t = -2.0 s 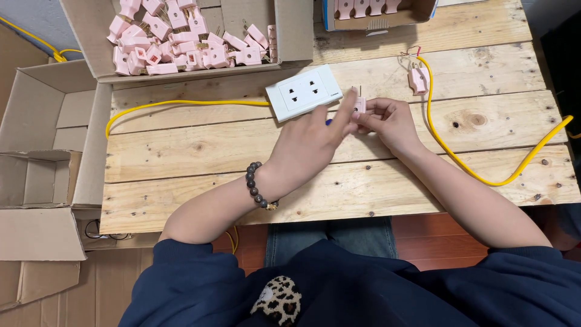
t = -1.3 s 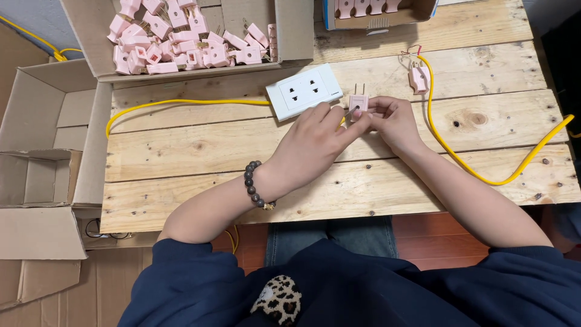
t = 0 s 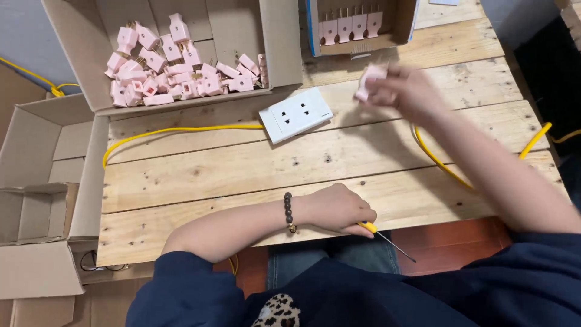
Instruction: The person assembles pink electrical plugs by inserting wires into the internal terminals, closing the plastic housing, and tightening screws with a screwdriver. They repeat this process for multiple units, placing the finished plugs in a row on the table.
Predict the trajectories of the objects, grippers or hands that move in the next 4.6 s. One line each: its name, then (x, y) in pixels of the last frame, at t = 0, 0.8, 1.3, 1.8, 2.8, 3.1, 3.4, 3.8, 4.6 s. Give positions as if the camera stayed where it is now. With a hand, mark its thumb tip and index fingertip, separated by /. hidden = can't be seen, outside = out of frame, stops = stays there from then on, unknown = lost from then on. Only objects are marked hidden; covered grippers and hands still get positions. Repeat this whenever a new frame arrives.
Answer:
pink plug: (370, 84) (385, 18) hidden hidden (384, 19) stops
right hand: (366, 78)/(374, 79) (391, 14)/(395, 14) (394, 14)/(393, 12) (394, 8)/(391, 8) (334, 50)/(341, 27) (357, 51)/(340, 43) (354, 51)/(336, 43) (352, 54)/(334, 40) (217, 91)/(223, 62)

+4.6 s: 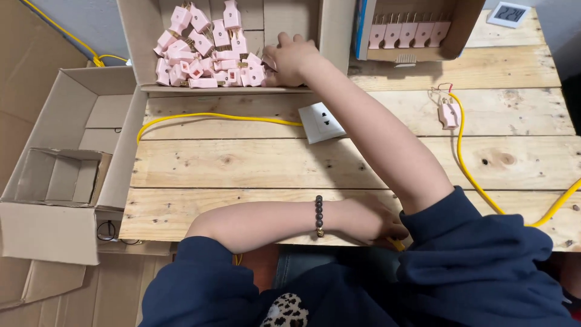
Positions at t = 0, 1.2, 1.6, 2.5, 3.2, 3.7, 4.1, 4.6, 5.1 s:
white socket box: (324, 121) (324, 121) (324, 121) (324, 121) (323, 112) (310, 112) stops
pink plug: hidden hidden hidden (367, 160) (366, 165) (363, 163) (364, 119) (361, 120) (358, 124)
pink plug: hidden hidden hidden hidden (422, 134) (422, 134) (419, 135) (414, 136) (410, 137)
right hand: (259, 86)/(267, 57) (264, 76)/(275, 54) (271, 58)/(272, 44) (385, 161)/(379, 148) (336, 137)/(341, 99) (358, 184)/(367, 160) (371, 120)/(356, 114) (369, 128)/(369, 128) (412, 137)/(404, 125)

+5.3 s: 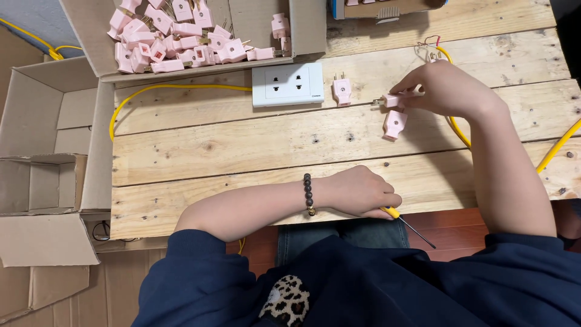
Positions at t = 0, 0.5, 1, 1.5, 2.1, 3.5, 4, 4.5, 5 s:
pink plug: (438, 71) (438, 71) (438, 71) (438, 71) (438, 70) (370, 85) stops
pink plug: (394, 100) (368, 83) (360, 89) (354, 88) stops
pink plug: (395, 124) (395, 124) (395, 124) (395, 124) (395, 124) (401, 111) (397, 89) (386, 83) (386, 83)
left hand: (392, 218)/(383, 205) (392, 218)/(383, 203) (391, 218)/(384, 204) (391, 218)/(383, 204) (390, 217)/(382, 203) (389, 217)/(381, 203) (389, 217)/(382, 204) (391, 217)/(383, 204) (379, 213)/(388, 200)
right hand: (395, 105)/(393, 105) (365, 92)/(368, 79) (367, 94)/(358, 84) (432, 52)/(448, 47) (447, 73)/(441, 55) (408, 132)/(402, 106) (400, 112)/(404, 84) (378, 76)/(388, 40) (217, 58)/(225, 27)

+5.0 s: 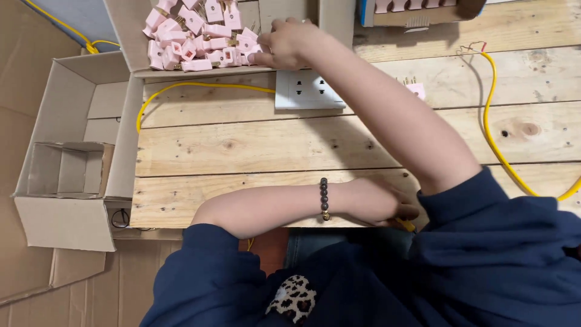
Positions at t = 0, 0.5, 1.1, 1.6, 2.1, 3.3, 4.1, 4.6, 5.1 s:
pink plug: hidden hidden hidden (348, 118) (376, 160) (371, 166) (431, 92) stops
pink plug: hidden hidden hidden hidden (386, 136) (393, 130) (393, 130) (393, 130) (406, 135)
right hand: (245, 62)/(254, 32) (237, 48)/(248, 46) (256, 57)/(262, 52) (356, 127)/(368, 117) (386, 157)/(378, 145) (364, 180)/(364, 155) (430, 113)/(422, 54) (393, 143)/(415, 129) (394, 145)/(425, 134)

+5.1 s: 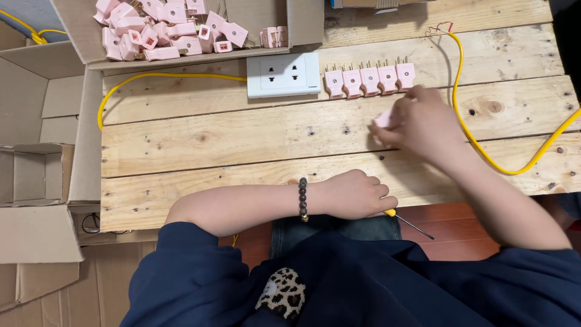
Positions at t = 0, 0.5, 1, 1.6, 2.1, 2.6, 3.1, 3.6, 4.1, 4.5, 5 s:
yellow and blue screwdriver: (394, 213) (394, 213) (394, 212) (393, 212) (397, 186) (335, 85) (345, 106) (343, 113) (339, 122) (342, 119) (345, 130)
pink plug: (385, 119) (433, 77) (424, 73) stops
pink plug: (399, 138) (399, 138) (399, 138) (420, 122) (409, 58) (387, 86) (403, 86) (403, 86) (399, 90) (401, 86) (401, 119)
left hand: (386, 209)/(385, 200) (388, 212)/(384, 201) (388, 212)/(383, 202) (387, 212)/(383, 201) (396, 199)/(397, 185) (341, 99)/(347, 67) (342, 118)/(351, 105) (334, 125)/(336, 106) (329, 134)/(331, 122) (336, 133)/(335, 118) (334, 138)/(337, 124)
right hand: (374, 130)/(403, 117) (432, 96)/(429, 78) (429, 96)/(429, 57) (403, 138)/(413, 113) (434, 57)/(409, 37) (389, 77)/(367, 72) (408, 88)/(380, 65) (412, 85)/(385, 61) (408, 91)/(380, 70) (407, 86)/(383, 63) (399, 120)/(382, 96)

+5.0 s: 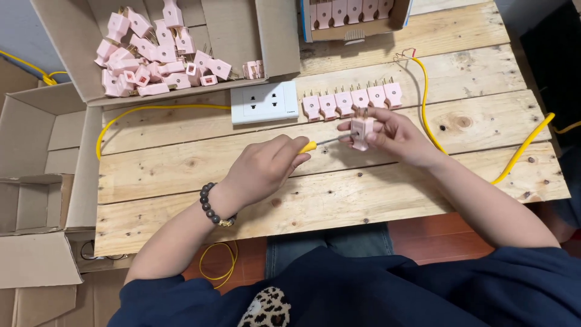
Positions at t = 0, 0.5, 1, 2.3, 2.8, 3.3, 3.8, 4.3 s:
yellow and blue screwdriver: (312, 145) (304, 137) (301, 140) (300, 141) (304, 138) (301, 136) stops
left hand: (303, 153)/(305, 140) (294, 141)/(299, 135) (291, 143)/(300, 140) (287, 135)/(294, 138) (300, 147)/(300, 127) (291, 139)/(296, 131) (296, 140)/(297, 133) (292, 134)/(293, 137)
right hand: (367, 134)/(351, 113) (359, 145)/(353, 119) (352, 150)/(351, 123) (356, 142)/(353, 117) (360, 137)/(359, 112) (358, 136)/(355, 110) (356, 136)/(351, 112) (349, 137)/(351, 112)

